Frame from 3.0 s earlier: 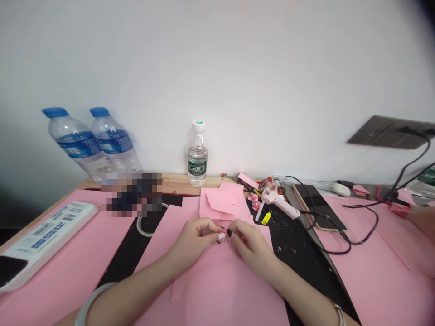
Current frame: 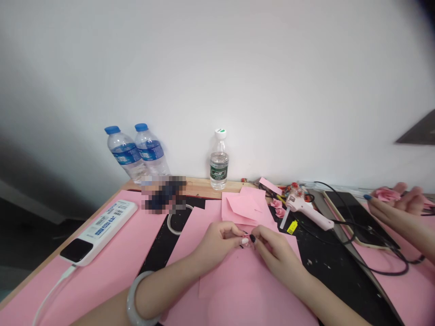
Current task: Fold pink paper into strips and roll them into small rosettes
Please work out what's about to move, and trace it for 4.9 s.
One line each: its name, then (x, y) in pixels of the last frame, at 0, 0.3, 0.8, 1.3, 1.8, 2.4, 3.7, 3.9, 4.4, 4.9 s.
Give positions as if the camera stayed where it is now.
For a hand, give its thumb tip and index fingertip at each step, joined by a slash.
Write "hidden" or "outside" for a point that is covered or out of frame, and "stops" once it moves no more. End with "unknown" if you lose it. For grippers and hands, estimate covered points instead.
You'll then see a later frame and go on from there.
small pink paper rosette: (247, 239) (248, 239) (247, 239) (248, 239) (248, 239) (248, 240) (247, 240) (247, 240) (248, 241) (245, 230)
left hand: (251, 241)/(245, 240) (250, 241)/(245, 240) (249, 242)/(245, 240) (251, 242)/(246, 242) (250, 242)/(246, 242) (250, 242)/(245, 241) (249, 243)/(246, 242) (249, 242)/(247, 243) (250, 243)/(246, 242) (249, 232)/(247, 226)
right hand: (257, 239)/(255, 247) (257, 240)/(255, 248) (257, 240)/(255, 248) (259, 241)/(256, 249) (257, 240)/(255, 248) (257, 239)/(255, 248) (257, 240)/(255, 249) (257, 240)/(255, 249) (257, 241)/(255, 249) (252, 241)/(248, 230)

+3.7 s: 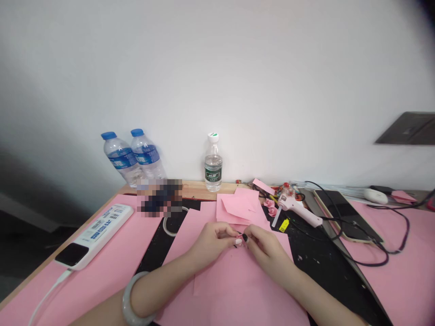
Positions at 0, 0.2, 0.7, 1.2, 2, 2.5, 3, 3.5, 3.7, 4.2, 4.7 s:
small pink paper rosette: (241, 239) (241, 239) (241, 239) (238, 229) (241, 226) (249, 222) (259, 210) (239, 231) (237, 230) (240, 239) (243, 239)
left hand: (242, 241)/(239, 241) (242, 241)/(240, 241) (243, 241)/(239, 241) (242, 230)/(240, 225) (241, 230)/(241, 222) (243, 232)/(241, 223) (239, 227)/(238, 221) (245, 241)/(244, 229) (244, 234)/(244, 230) (245, 244)/(238, 237) (246, 243)/(236, 239)
right hand: (250, 238)/(248, 247) (250, 238)/(248, 247) (250, 239)/(248, 247) (245, 239)/(241, 229) (252, 234)/(245, 228) (260, 225)/(254, 223) (269, 213)/(264, 214) (250, 234)/(243, 234) (251, 236)/(240, 235) (248, 234)/(247, 238) (245, 231)/(250, 241)

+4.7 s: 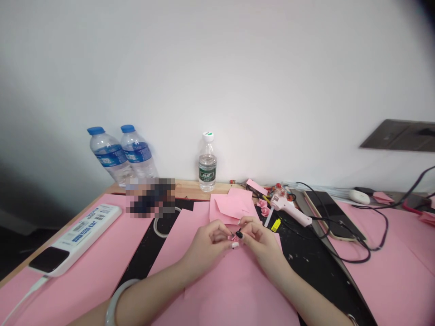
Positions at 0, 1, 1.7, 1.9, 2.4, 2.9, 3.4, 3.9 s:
small pink paper rosette: (235, 239) (237, 241) (234, 232) (232, 230) (234, 234) (234, 238) (233, 233) (233, 236)
left hand: (238, 244)/(229, 239) (240, 245)/(232, 242) (236, 235)/(229, 232) (234, 231)/(228, 230) (238, 237)/(231, 235) (240, 240)/(233, 239) (237, 235)/(231, 232) (236, 239)/(230, 232)
right hand: (238, 231)/(243, 242) (237, 231)/(243, 238) (249, 229)/(241, 228) (244, 233)/(234, 228) (244, 234)/(234, 232) (244, 234)/(235, 239) (246, 233)/(235, 231) (243, 235)/(237, 236)

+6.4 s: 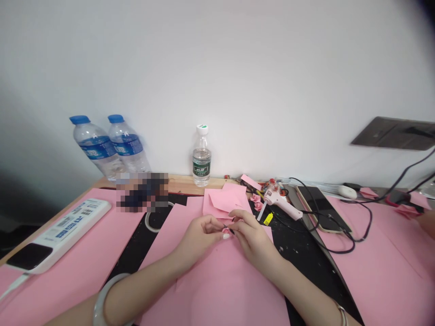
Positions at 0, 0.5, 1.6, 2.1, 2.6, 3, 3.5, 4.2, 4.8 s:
left hand: (231, 234)/(224, 231) (228, 226)/(228, 222) (234, 240)/(225, 234) (235, 241)/(227, 241) (232, 232)/(227, 228) (234, 236)/(225, 233) (233, 240)/(224, 235) (234, 234)/(225, 230) (227, 223)/(229, 221)
right hand: (237, 227)/(225, 231) (243, 222)/(231, 221) (233, 229)/(233, 237) (230, 228)/(236, 235) (238, 226)/(228, 225) (235, 226)/(225, 228) (235, 230)/(225, 234) (237, 227)/(226, 228) (240, 226)/(234, 229)

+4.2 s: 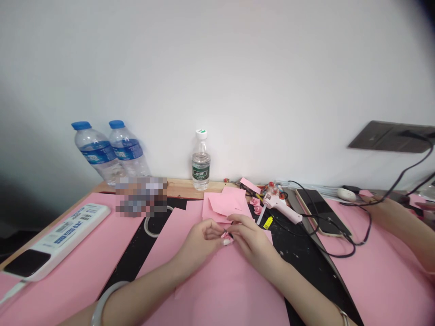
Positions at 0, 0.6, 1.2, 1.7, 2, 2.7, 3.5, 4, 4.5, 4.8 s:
small pink paper rosette: (227, 237) (227, 232) (223, 226) (226, 229) (225, 230) (227, 237) (229, 239) (228, 237) (225, 233) (224, 232)
left hand: (233, 239)/(224, 235) (226, 227)/(228, 225) (224, 225)/(224, 220) (230, 231)/(225, 225) (229, 234)/(221, 228) (233, 242)/(223, 239) (235, 243)/(225, 240) (233, 238)/(224, 237) (231, 237)/(222, 236) (229, 234)/(222, 235)
right hand: (236, 231)/(225, 233) (239, 230)/(233, 234) (234, 233)/(231, 229) (239, 229)/(233, 230) (234, 231)/(229, 231) (230, 230)/(235, 239) (230, 228)/(234, 233) (235, 224)/(234, 226) (235, 230)/(224, 229) (236, 232)/(225, 230)

